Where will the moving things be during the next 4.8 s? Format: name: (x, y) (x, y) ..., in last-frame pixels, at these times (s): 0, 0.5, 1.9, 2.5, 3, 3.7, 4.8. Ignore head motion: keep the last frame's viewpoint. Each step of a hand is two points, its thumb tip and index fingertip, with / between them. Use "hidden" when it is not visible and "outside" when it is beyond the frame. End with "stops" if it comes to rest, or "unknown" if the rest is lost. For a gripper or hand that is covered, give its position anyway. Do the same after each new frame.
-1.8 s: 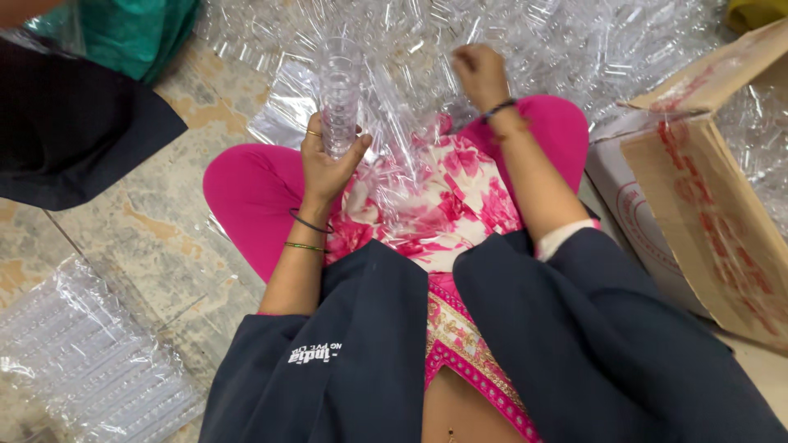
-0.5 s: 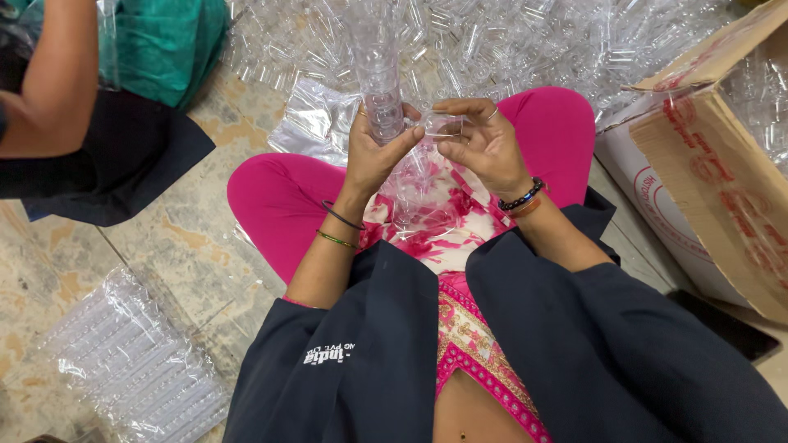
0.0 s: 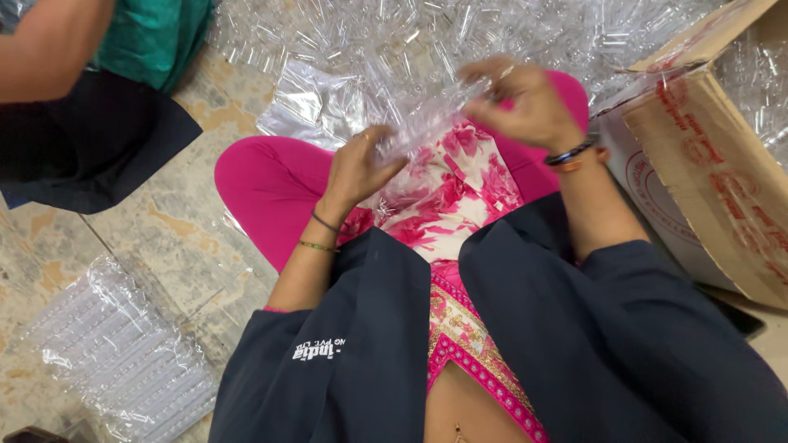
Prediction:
stack of clear plastic cups: (425, 123) (385, 140) (441, 91) (381, 66) (303, 14) (373, 39) (380, 64)
small clear plastic cup: hidden hidden hidden hidden hidden (430, 93) (438, 124)
left hand: (404, 161)/(388, 130) (354, 187)/(342, 164) (356, 110)/(384, 118) (382, 107)/(364, 83) (330, 49)/(309, 41) (398, 100)/(382, 86) (405, 130)/(387, 113)
right hand: (474, 113)/(467, 80) (416, 119)/(423, 83) (435, 115)/(519, 41) (428, 45)/outside outside (431, 93)/(434, 69) (423, 142)/(439, 106)

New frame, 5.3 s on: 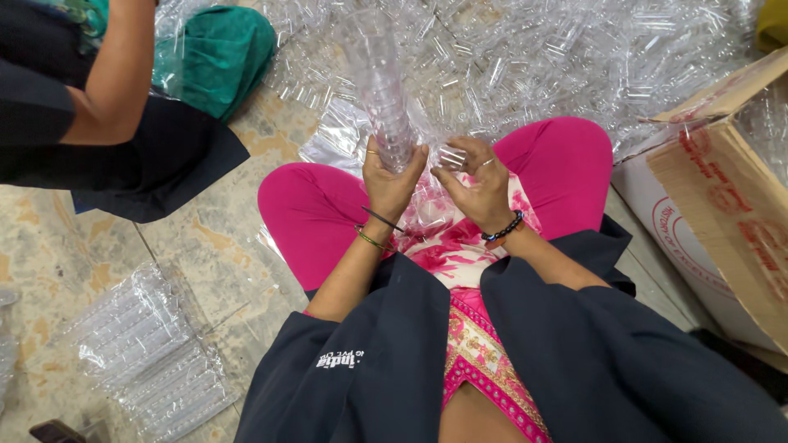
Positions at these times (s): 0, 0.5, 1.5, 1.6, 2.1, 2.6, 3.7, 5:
stack of clear plastic cups: (383, 96) (421, 96) (416, 84) (418, 85) (425, 100) (469, 137) (521, 128) (545, 210)
clear plastic bag: (425, 197) (425, 197) (425, 197) (425, 197) (425, 197) (425, 197) (418, 191) (447, 155)
small clear plastic cup: (452, 158) (467, 149) (468, 147) (473, 144) (478, 144) (527, 103) hidden hidden
left hand: (423, 149)/(403, 139) (438, 144)/(421, 134) (444, 142)/(427, 132) (445, 139)/(428, 132) (438, 147)/(422, 133) (428, 174)/(415, 151) (417, 213)/(389, 179) (475, 195)/(519, 144)
right hand: (436, 173)/(452, 142) (452, 163)/(471, 134) (461, 159)/(478, 134) (460, 158)/(480, 133) (469, 150)/(487, 124) (518, 125)/(513, 85) (490, 188)/(512, 153) (594, 253)/(603, 219)

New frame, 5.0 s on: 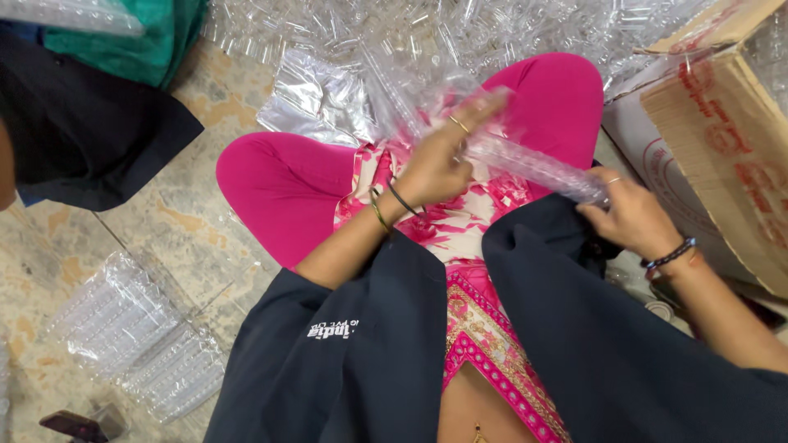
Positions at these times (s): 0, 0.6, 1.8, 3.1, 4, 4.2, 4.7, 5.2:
stack of clear plastic cups: (532, 166) (407, 127) hidden hidden hidden hidden hidden hidden
stack of clear plastic cups: hidden hidden (416, 78) (415, 87) (444, 88) (442, 98) (364, 66) (374, 63)
clear plastic bag: (425, 111) (443, 131) (434, 166) stops
left hand: (456, 161)/(502, 100) (510, 203)/(548, 164) (414, 81)/(418, 72) (413, 78)/(414, 74) (433, 60)/(453, 63) (464, 105)/(443, 56) (389, 56)/(376, 42) (379, 43)/(386, 39)
right hand: (583, 209)/(593, 172) (453, 196)/(443, 179) (466, 54)/(462, 51) (462, 55)/(464, 32) (471, 89)/(466, 81) (465, 91)/(468, 75) outside outside

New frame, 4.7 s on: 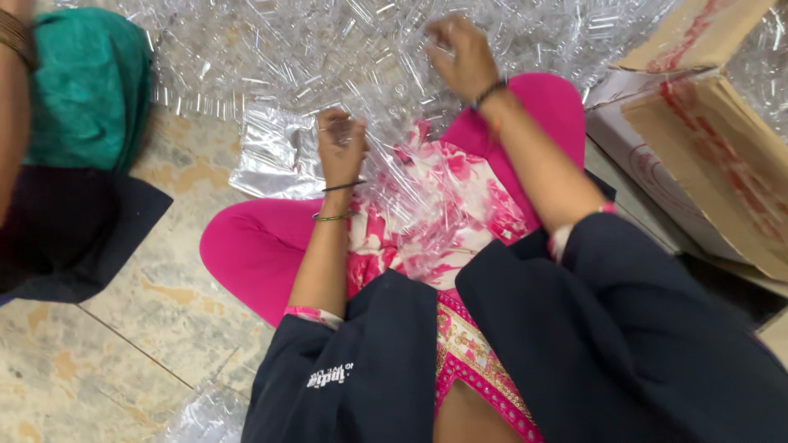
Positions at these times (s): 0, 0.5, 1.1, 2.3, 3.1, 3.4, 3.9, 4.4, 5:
stack of clear plastic cups: (341, 129) (350, 122) (409, 153) (425, 198) (442, 209) (378, 175) (344, 159) (382, 182) (450, 207)
small clear plastic cup: hidden hidden (449, 158) (476, 191) hidden hidden hidden hidden hidden
small clear plastic cup: hidden hidden hidden hidden hidden hidden (412, 77) (441, 186) (478, 194)
left hand: (366, 116)/(349, 102) (353, 103)/(358, 94) (425, 136)/(429, 136) (455, 208)/(417, 165) (448, 226)/(438, 176) (408, 181)/(371, 143) (371, 157)/(349, 139) (408, 182)/(375, 158) (455, 222)/(443, 183)
right hand: (417, 50)/(415, 25) (405, 21)/outside (443, 169)/(451, 133) (466, 214)/(477, 178) (446, 229)/(435, 180) (430, 87)/(440, 48) (401, 91)/(402, 53) (436, 210)/(442, 184) (469, 219)/(468, 177)

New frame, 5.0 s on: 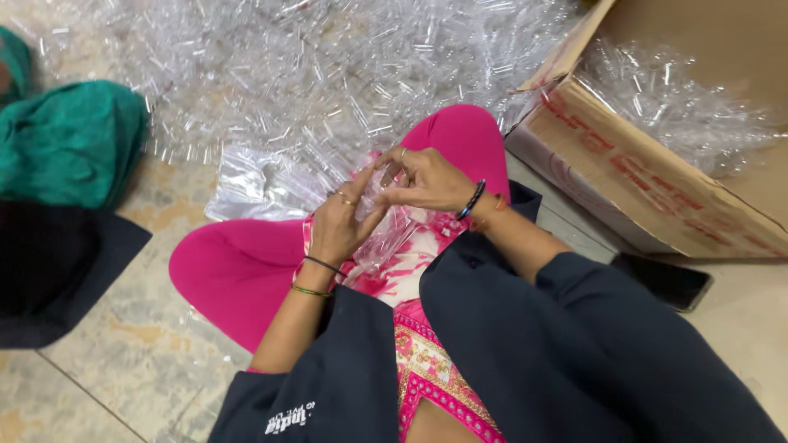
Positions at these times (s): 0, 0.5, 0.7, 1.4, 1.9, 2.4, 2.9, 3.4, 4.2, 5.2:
stack of clear plastic cups: (373, 187) (308, 173) (305, 175) (331, 167) (280, 153) (304, 150) (341, 165) (293, 154) (307, 132) (294, 145)
small clear plastic cup: (394, 172) (350, 168) (342, 167) hidden hidden hidden hidden hidden hidden hidden
small clear plastic cup: hidden hidden hidden hidden (361, 89) (351, 144) (376, 119) hidden hidden hidden
left hand: (382, 206)/(364, 166) (335, 170)/(309, 155) (329, 170)/(306, 157) (348, 181)/(328, 148) (307, 150)/(288, 140) (332, 153)/(311, 138) (353, 182)/(331, 156) (316, 159)/(300, 153) (337, 142)/(318, 128) (320, 167)/(303, 160)
right hand: (387, 192)/(386, 161) (343, 183)/(342, 159) (339, 177)/(336, 166) (332, 143)/(332, 126) (362, 91)/(356, 78) (364, 142)/(351, 128) (374, 137)/(368, 110) (373, 100)/(361, 94) (358, 140)/(353, 112) (375, 105)/(375, 82)

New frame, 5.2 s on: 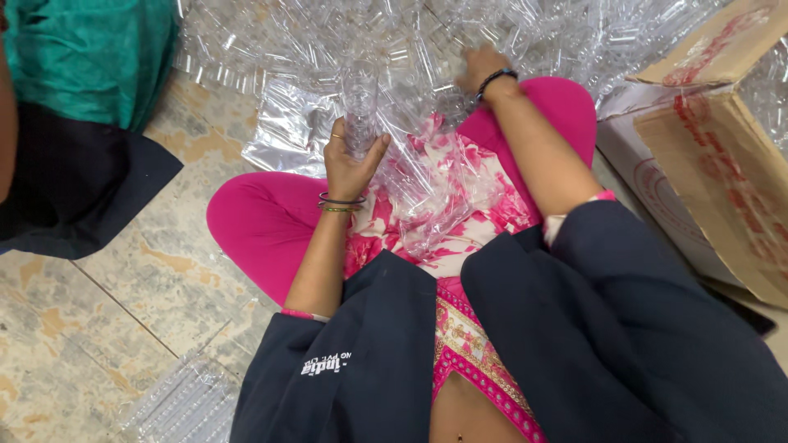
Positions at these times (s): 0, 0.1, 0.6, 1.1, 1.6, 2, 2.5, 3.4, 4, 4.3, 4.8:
stack of clear plastic cups: (359, 108) (353, 111) (389, 95) (372, 108) (373, 132) (363, 124) (404, 139) (338, 101) (368, 123) (430, 155) (397, 187)
small clear plastic cup: hidden hidden (448, 135) (442, 168) (496, 93) (436, 150) (511, 91) hidden hidden hidden hidden
small clear plastic cup: hidden hidden hidden hidden hidden hidden hidden (447, 100) (439, 179) (492, 119) hidden
left hand: (386, 139)/(367, 127) (383, 136)/(363, 124) (424, 133)/(403, 108) (413, 147)/(391, 129) (399, 158)/(374, 135) (414, 166)/(385, 134) (411, 178)/(389, 147) (388, 145)/(368, 126) (409, 171)/(389, 152) (408, 202)/(382, 169) (386, 233)/(357, 207)
right hand: (453, 63)/(459, 33) (447, 58)/(456, 30) (439, 154)/(454, 123) (441, 179)/(447, 149) (479, 127)/(499, 84) (438, 168)/(436, 131) (497, 121)/(514, 107) (441, 115)/(438, 106) (452, 185)/(453, 151) (497, 135)/(497, 93) (429, 142)/(431, 118)

